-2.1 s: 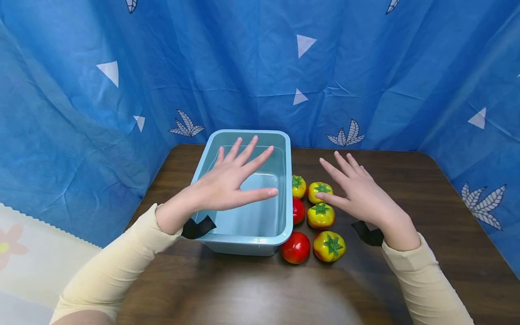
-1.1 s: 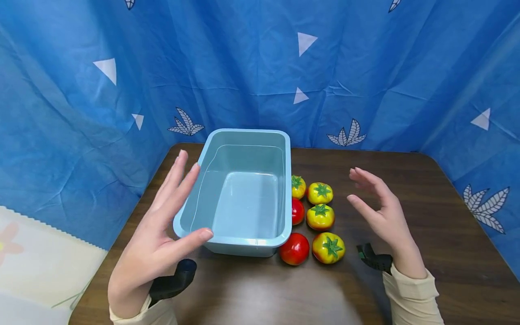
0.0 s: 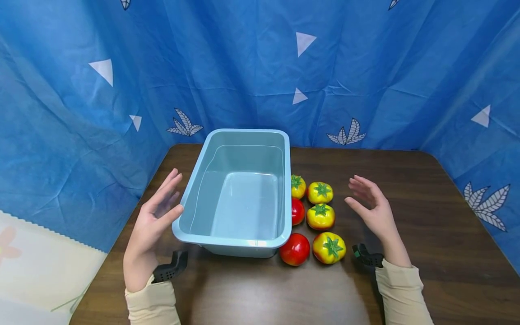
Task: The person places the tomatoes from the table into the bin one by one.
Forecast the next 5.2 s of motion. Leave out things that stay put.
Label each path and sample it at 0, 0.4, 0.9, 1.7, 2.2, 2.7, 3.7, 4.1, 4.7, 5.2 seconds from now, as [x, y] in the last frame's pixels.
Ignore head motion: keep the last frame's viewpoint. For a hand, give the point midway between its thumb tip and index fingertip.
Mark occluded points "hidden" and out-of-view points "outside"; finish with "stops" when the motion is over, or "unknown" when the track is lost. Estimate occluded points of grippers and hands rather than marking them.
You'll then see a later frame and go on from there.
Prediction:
yellow-red tomato: [320, 217] [320, 217] [320, 217] [320, 217] [320, 218] [321, 217] [324, 204] [324, 202] [316, 197] [303, 198]
left hand: [178, 194] [187, 196] [190, 197] stops
right hand: [353, 188] [346, 194] [335, 202] [328, 209] [324, 213] [325, 212] [331, 201] [332, 198] [324, 193] [312, 194]

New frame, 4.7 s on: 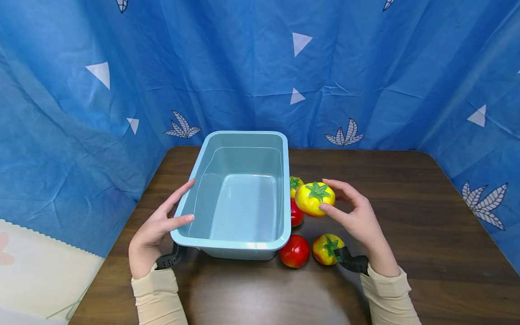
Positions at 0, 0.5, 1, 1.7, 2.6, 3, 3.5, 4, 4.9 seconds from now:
yellow-red tomato: [315, 199] [302, 199] [286, 203] [232, 233] stops
right hand: [323, 194] [311, 195] [296, 199] [283, 206] [290, 207] [296, 211] [300, 218] [305, 225] [315, 242]

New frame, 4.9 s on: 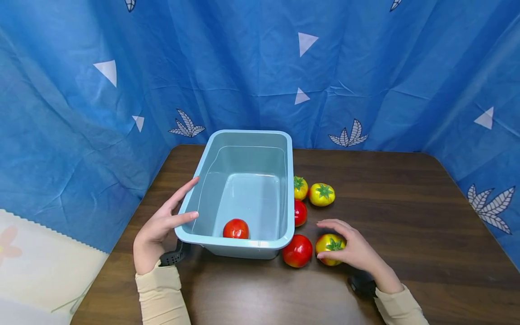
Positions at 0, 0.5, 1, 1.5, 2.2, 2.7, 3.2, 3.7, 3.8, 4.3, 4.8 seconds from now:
yellow-red tomato: [331, 249] [331, 248] [329, 244] [329, 234] [319, 216] [314, 208] [304, 202] [288, 202] [284, 205] [232, 210] [232, 210]
right hand: [318, 242] [321, 249] [320, 245] [320, 234] [310, 214] [307, 205] [299, 196] [280, 199] [277, 200] [273, 207] [280, 203]

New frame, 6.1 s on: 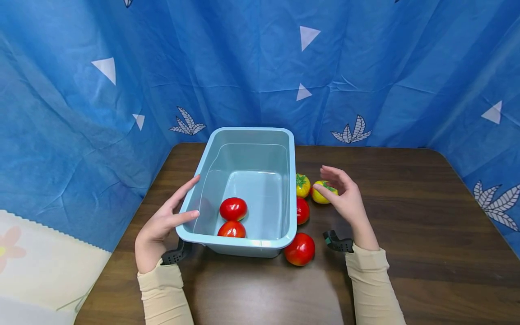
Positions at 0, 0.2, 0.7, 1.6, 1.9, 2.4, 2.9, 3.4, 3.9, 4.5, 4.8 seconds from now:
yellow-red tomato: [323, 192] [323, 192] [323, 192] [325, 191] [324, 188] [326, 179] [324, 176] [315, 179] [303, 184] [286, 194] [281, 198]
right hand: [321, 177] [325, 177] [329, 179] [326, 188] [326, 185] [326, 177] [326, 173] [317, 176] [304, 183] [285, 195] [280, 199]

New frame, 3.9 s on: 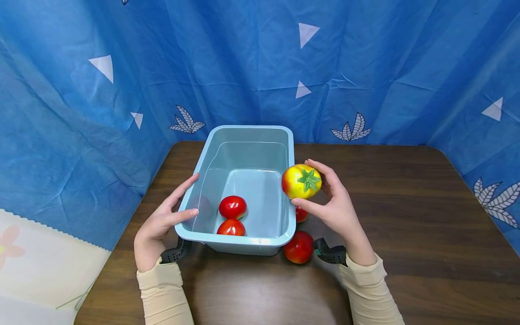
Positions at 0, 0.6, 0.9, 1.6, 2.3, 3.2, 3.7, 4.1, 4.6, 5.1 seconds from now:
yellow-red tomato: [301, 182] [284, 192] [280, 196] [256, 219] stops
right hand: [303, 182] [284, 193] [279, 198] [279, 198] [295, 187] [307, 176] [308, 178] [308, 180] [303, 182] unknown

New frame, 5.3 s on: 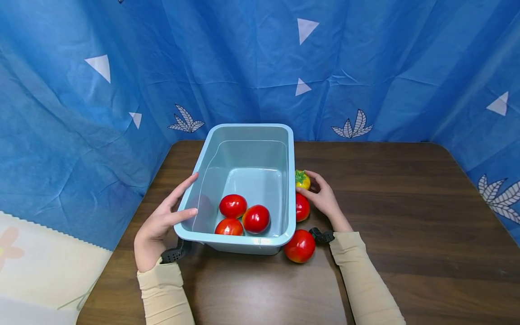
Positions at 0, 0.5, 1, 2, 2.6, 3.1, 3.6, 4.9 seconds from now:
yellow-red tomato: [302, 181] [303, 181] [303, 179] [308, 169] [311, 166] [310, 166] [307, 169] [279, 186]
right hand: [302, 180] [302, 181] [305, 178] [314, 168] [318, 164] [318, 164] [314, 167] [286, 186]

